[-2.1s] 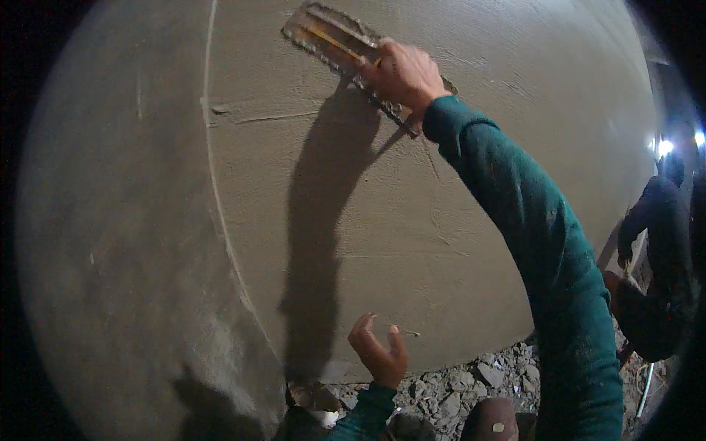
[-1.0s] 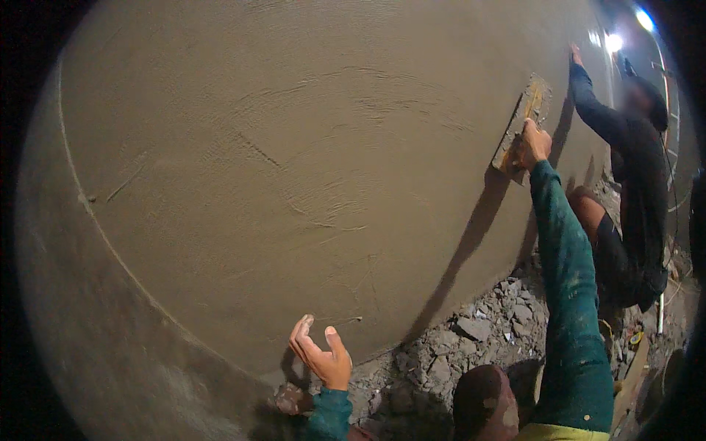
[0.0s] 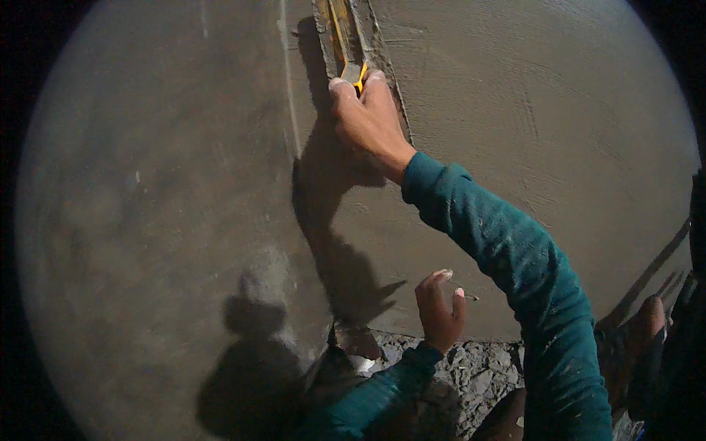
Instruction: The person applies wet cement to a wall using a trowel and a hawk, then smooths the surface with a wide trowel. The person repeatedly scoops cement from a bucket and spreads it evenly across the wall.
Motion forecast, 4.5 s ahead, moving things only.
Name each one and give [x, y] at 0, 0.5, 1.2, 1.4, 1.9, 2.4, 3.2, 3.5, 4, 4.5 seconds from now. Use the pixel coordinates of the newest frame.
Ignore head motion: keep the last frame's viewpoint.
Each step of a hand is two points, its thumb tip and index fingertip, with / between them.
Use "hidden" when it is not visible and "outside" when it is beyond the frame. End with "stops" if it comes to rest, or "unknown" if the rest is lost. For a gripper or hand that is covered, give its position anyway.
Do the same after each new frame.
wide plastering trowel with yellow handle: [355, 61] [317, 68] [530, 96] [592, 130] [639, 203] [642, 242] [529, 106] [619, 206] [634, 248] [527, 195]
right hand: [337, 85]/[356, 89] [287, 85]/[317, 79] [517, 116]/[522, 119] [584, 149]/[582, 149] [643, 218]/[637, 217] [649, 251]/[642, 254] [553, 111]/[555, 129] [633, 209]/[621, 210] [644, 249]/[637, 256] [553, 216]/[549, 227]

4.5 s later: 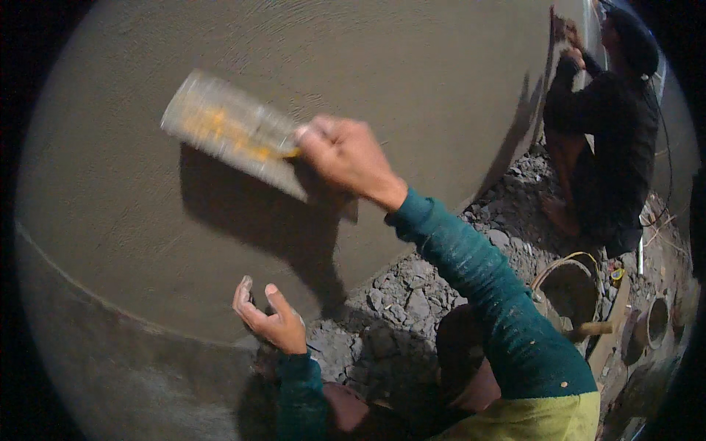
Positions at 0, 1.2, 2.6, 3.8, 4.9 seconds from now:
wide plastering trowel with yellow handle: [254, 143] [418, 106] [473, 57] [440, 221] [395, 264]
small masonry trowel with wooden handle: [590, 329] [590, 329] [590, 329] [590, 329] [567, 336]
left hand: [268, 288]/[248, 282] [305, 279]/[288, 268] [283, 289]/[270, 281] [379, 282]/[393, 288] [364, 288]/[377, 296]
right hand: [303, 135]/[319, 144] [454, 124]/[447, 135] [488, 56]/[479, 67] [463, 211]/[432, 215] [582, 329]/[582, 315]

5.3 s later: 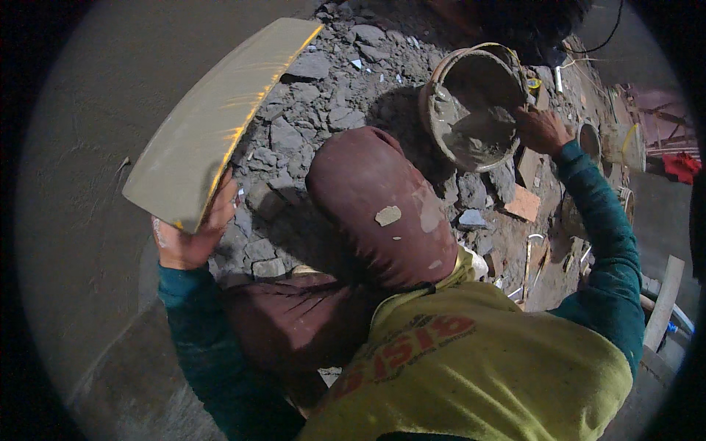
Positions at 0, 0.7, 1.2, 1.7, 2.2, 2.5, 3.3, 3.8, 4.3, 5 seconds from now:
wide plastering trowel with yellow handle: [212, 119] [216, 111] [223, 116] [239, 103] [276, 90] [298, 92] [273, 67] [251, 62] [242, 107] [262, 109]
small masonry trowel with wooden handle: [499, 119] [473, 118] [462, 135] [474, 123] [484, 102] [446, 45] outside [514, 109] [532, 85] [532, 85]
left hand: [169, 180]/[207, 168] [171, 159]/[212, 149] [215, 190]/[207, 165] [224, 181]/[224, 162] [226, 107]/[260, 106] [277, 150]/[289, 116] [271, 140]/[265, 102] [257, 142]/[238, 109] [244, 195]/[225, 180] [216, 158]/[210, 151]
right hand: [524, 131]/[518, 119] [483, 142]/[484, 125] [484, 155]/[482, 161] [502, 156]/[499, 160] [523, 139]/[516, 137] [525, 77]/[510, 72] [482, 26]/[472, 3] [450, 69]/[441, 57] [385, 49]/[359, 41] [306, 103]/[285, 107]

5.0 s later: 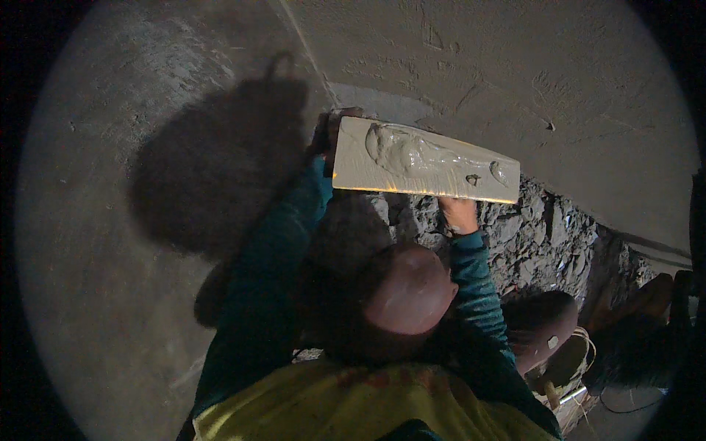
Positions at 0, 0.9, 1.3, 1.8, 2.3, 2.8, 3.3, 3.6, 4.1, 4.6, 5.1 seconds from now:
wide plastering trowel with yellow handle: [422, 162] [396, 129] [394, 116] [397, 95] [533, 43] [399, 124] [396, 119] [400, 99] [595, 83] [404, 127] [400, 121]
left hand: [375, 134]/[380, 124] [353, 137]/[357, 133] [348, 115]/[349, 116] [336, 90]/[347, 88] outside [355, 120]/[360, 111] [353, 115]/[356, 111] [352, 94]/[359, 97] outside [357, 133]/[360, 124] [358, 121]/[361, 121]
right hand: [434, 196]/[428, 179] [402, 146]/[399, 140] [400, 121]/[400, 126] [399, 95]/[401, 106] outside/[426, 11] [410, 134]/[406, 131] [402, 123]/[402, 128] [412, 105]/[412, 113] outside/[496, 27] [412, 154]/[416, 142] [406, 128]/[407, 133]

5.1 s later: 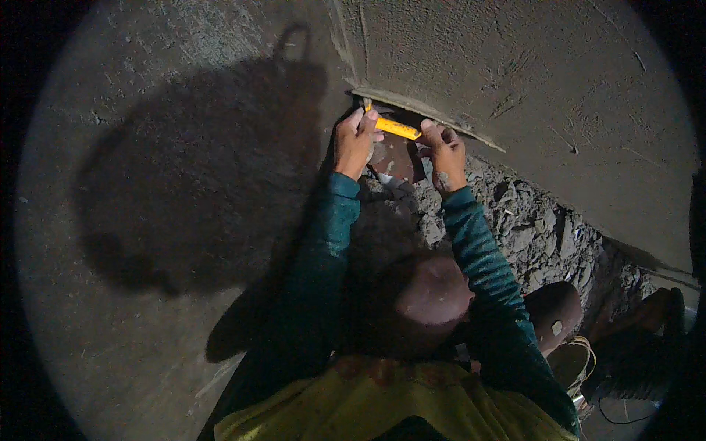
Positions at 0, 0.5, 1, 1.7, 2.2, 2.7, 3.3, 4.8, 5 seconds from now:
wide plastering trowel with yellow handle: [419, 116] [436, 53] [441, 132] [427, 111] outside [480, 106] [471, 165] [429, 134] [428, 130]
left hand: [373, 112]/[377, 113] [358, 36]/[369, 46] [388, 119]/[388, 109] [379, 115]/[381, 110] outside unknown
right hand: [426, 123]/[425, 130] [442, 49]/[439, 62] [451, 135]/[448, 130] [431, 116]/[429, 124] outside/[487, 5] [597, 12]/outside [477, 175]/[471, 171] [440, 141]/[435, 145] [437, 132]/[432, 140]

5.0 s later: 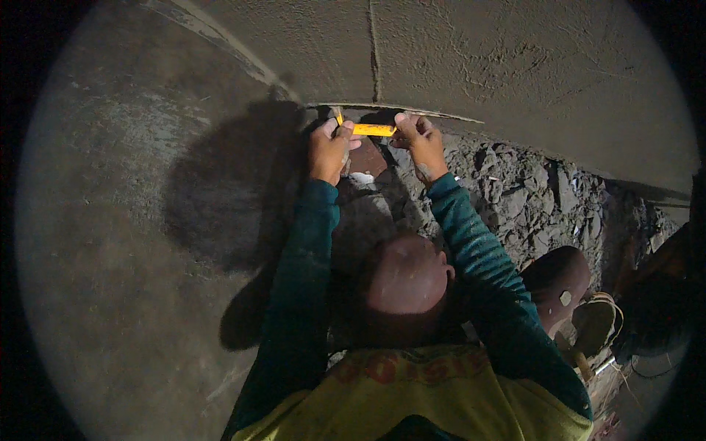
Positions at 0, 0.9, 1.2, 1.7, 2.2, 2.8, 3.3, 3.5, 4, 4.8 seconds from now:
wide plastering trowel with yellow handle: [392, 116] [375, 112] [368, 111] [364, 109] [329, 26] hidden outside [515, 33] [477, 157] [550, 75]
right hand: [400, 115]/[400, 125] outside [376, 124]/[381, 119] [368, 112]/[371, 119] [341, 28]/[350, 45] unknown

